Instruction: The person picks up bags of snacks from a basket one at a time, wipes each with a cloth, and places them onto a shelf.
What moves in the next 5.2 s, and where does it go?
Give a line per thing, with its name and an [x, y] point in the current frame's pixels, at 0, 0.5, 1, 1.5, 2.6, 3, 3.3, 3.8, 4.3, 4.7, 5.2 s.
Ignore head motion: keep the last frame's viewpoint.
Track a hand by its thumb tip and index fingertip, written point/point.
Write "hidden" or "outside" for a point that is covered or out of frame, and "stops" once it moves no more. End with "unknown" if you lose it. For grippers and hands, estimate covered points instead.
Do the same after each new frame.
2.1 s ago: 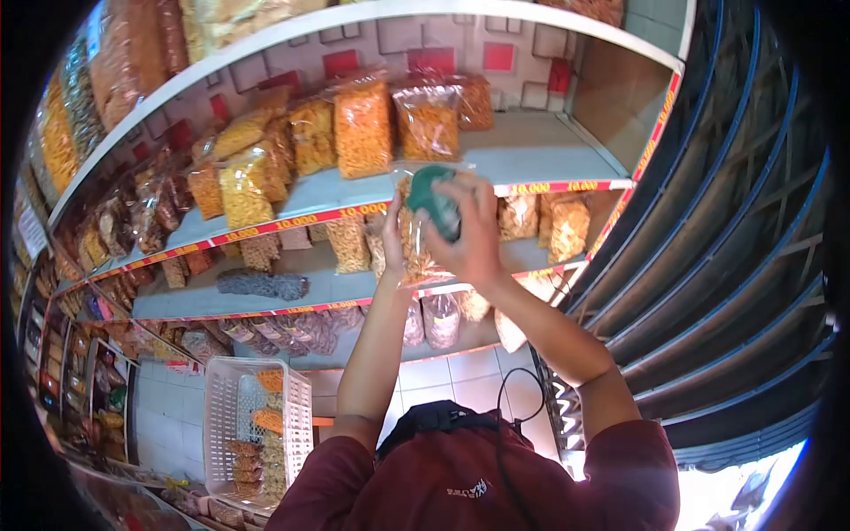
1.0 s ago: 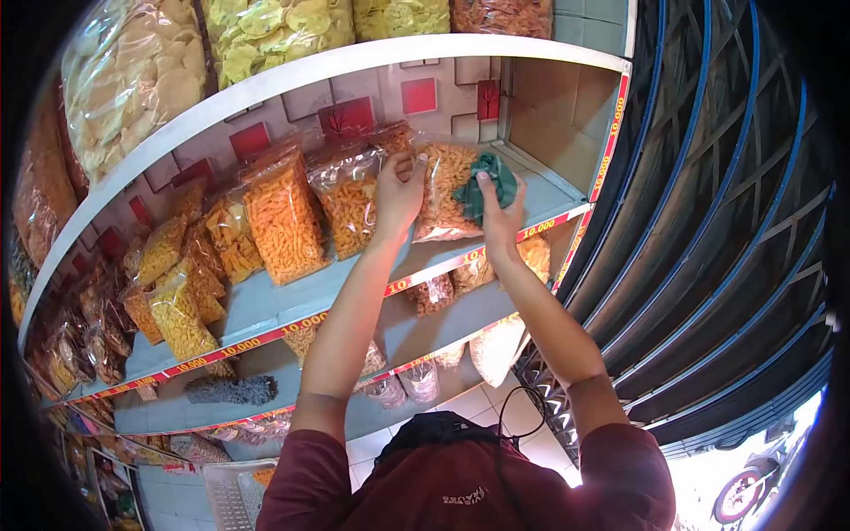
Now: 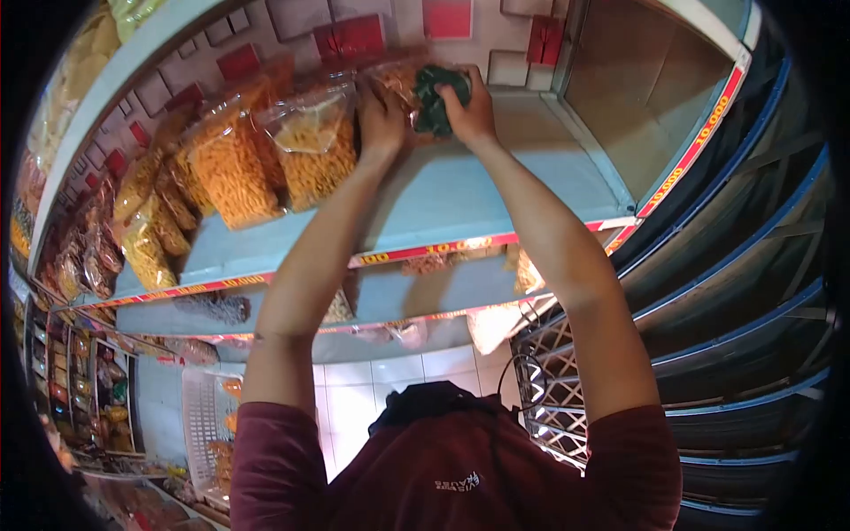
green cloth: [440, 97] [442, 92] [471, 71] [115, 271] [244, 472] [227, 452] [224, 442] [214, 443] [198, 454] [135, 477] hidden
clear bag of golden spiral snacks: [402, 93] [401, 103] [399, 99] [389, 113] stops
clear bag of golden spiral snacks: [221, 448] [221, 448] [221, 448] [221, 448] [221, 448] [221, 448] [221, 448] [212, 444] [199, 458] [139, 477] [107, 499]
left hand: [387, 87]/[362, 73] [387, 96]/[359, 81] [432, 114]/[378, 93] [108, 294]/[112, 258] [243, 487]/[249, 483] [234, 471]/[240, 468] [209, 458]/[222, 454] [205, 450]/[215, 444] [199, 467]/[203, 462] [143, 493]/[139, 480] unknown
right hand: [435, 87]/[454, 71] [444, 80]/[459, 70] [487, 60]/[494, 56] [102, 282]/[109, 208] [239, 478]/[241, 473] [220, 453]/[227, 450] [212, 434]/[225, 434] [205, 434]/[214, 439] [191, 448]/[197, 448] [131, 477]/[129, 471] unknown

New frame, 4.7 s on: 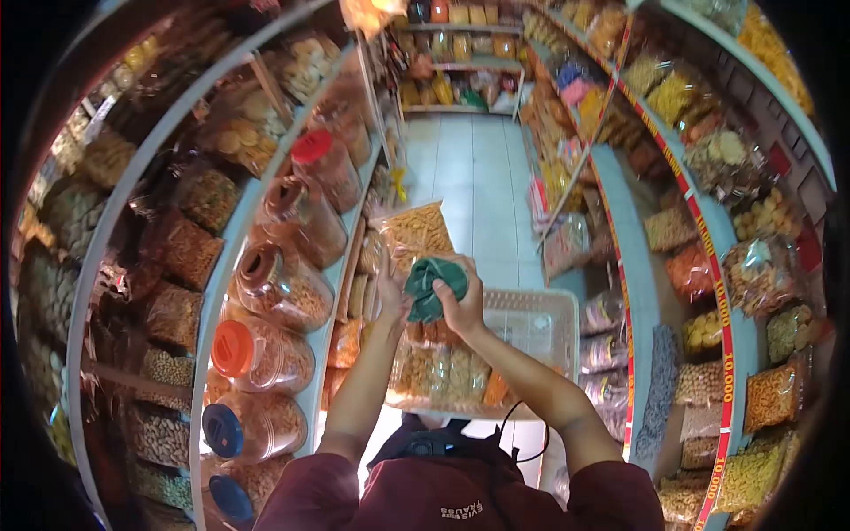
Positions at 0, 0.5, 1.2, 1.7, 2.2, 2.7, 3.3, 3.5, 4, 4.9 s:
green cloth: [433, 287] [453, 152] [219, 346] outside hidden hidden hidden hidden hidden hidden
clear bag of golden spiral snacks: [417, 242] [354, 227] [290, 316] [404, 497] hidden hidden hidden hidden hidden hidden
left hand: [387, 251]/[410, 238] [293, 245]/[345, 201] [238, 264]/[306, 250] [272, 334]/[498, 408] unknown
right hand: [431, 282]/[439, 264] [450, 141]/[509, 101] [261, 368]/[185, 365] [359, 506]/outside unknown

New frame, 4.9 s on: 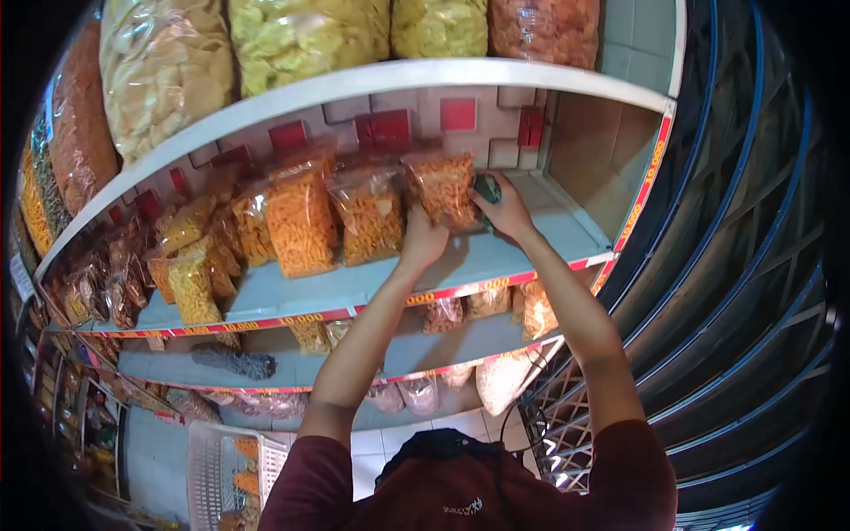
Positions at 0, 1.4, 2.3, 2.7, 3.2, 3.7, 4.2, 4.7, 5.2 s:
green cloth: [486, 192] [312, 254] [133, 475] [208, 492] [223, 511] [223, 513] [170, 521] hidden hidden
clear bag of golden spiral snacks: [230, 520] [230, 520] [230, 520] [230, 520] [226, 519] [218, 516] [166, 524] hidden hidden
left hand: [443, 209]/[425, 189] [308, 292]/[284, 254] [130, 496]/[138, 491] [195, 525]/[209, 524] [216, 523]/[227, 516] [204, 522]/[217, 517] outside/[169, 530] unknown
right hand: [471, 193]/[479, 176] [294, 243]/[315, 212] [132, 482]/[130, 468] [200, 493]/[211, 490] [216, 508]/[226, 511] [217, 512]/[224, 512] [173, 522]/[159, 515] unknown

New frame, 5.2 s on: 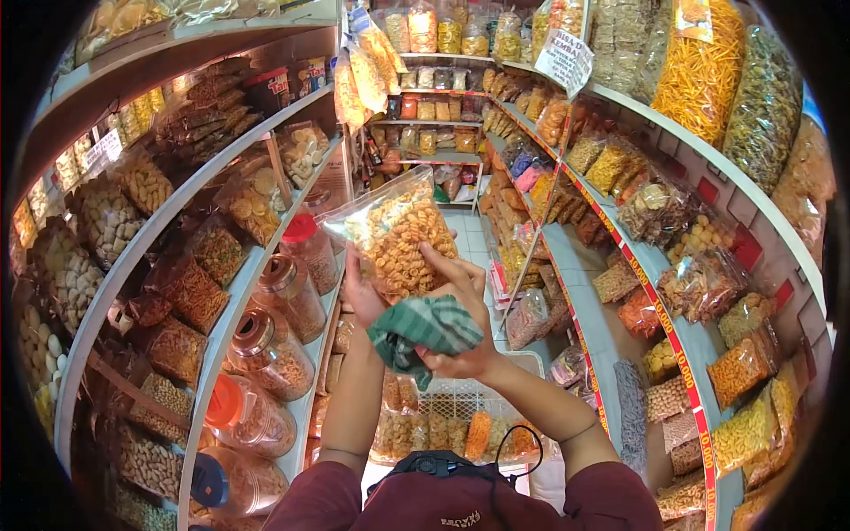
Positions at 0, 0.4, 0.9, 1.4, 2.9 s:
green cloth: [424, 335] [444, 200] [448, 306] [526, 457] hidden
clear bag of golden spiral snacks: [401, 242] [396, 263] [429, 321] [588, 402] hidden
left hand: [349, 241]/[409, 219] [343, 246]/[399, 231] [411, 285]/[459, 287] [556, 375]/[594, 394] unknown
right hand: [417, 352]/[424, 304] [433, 226]/[462, 169] [437, 336]/[443, 289] [504, 474]/[509, 463] unknown

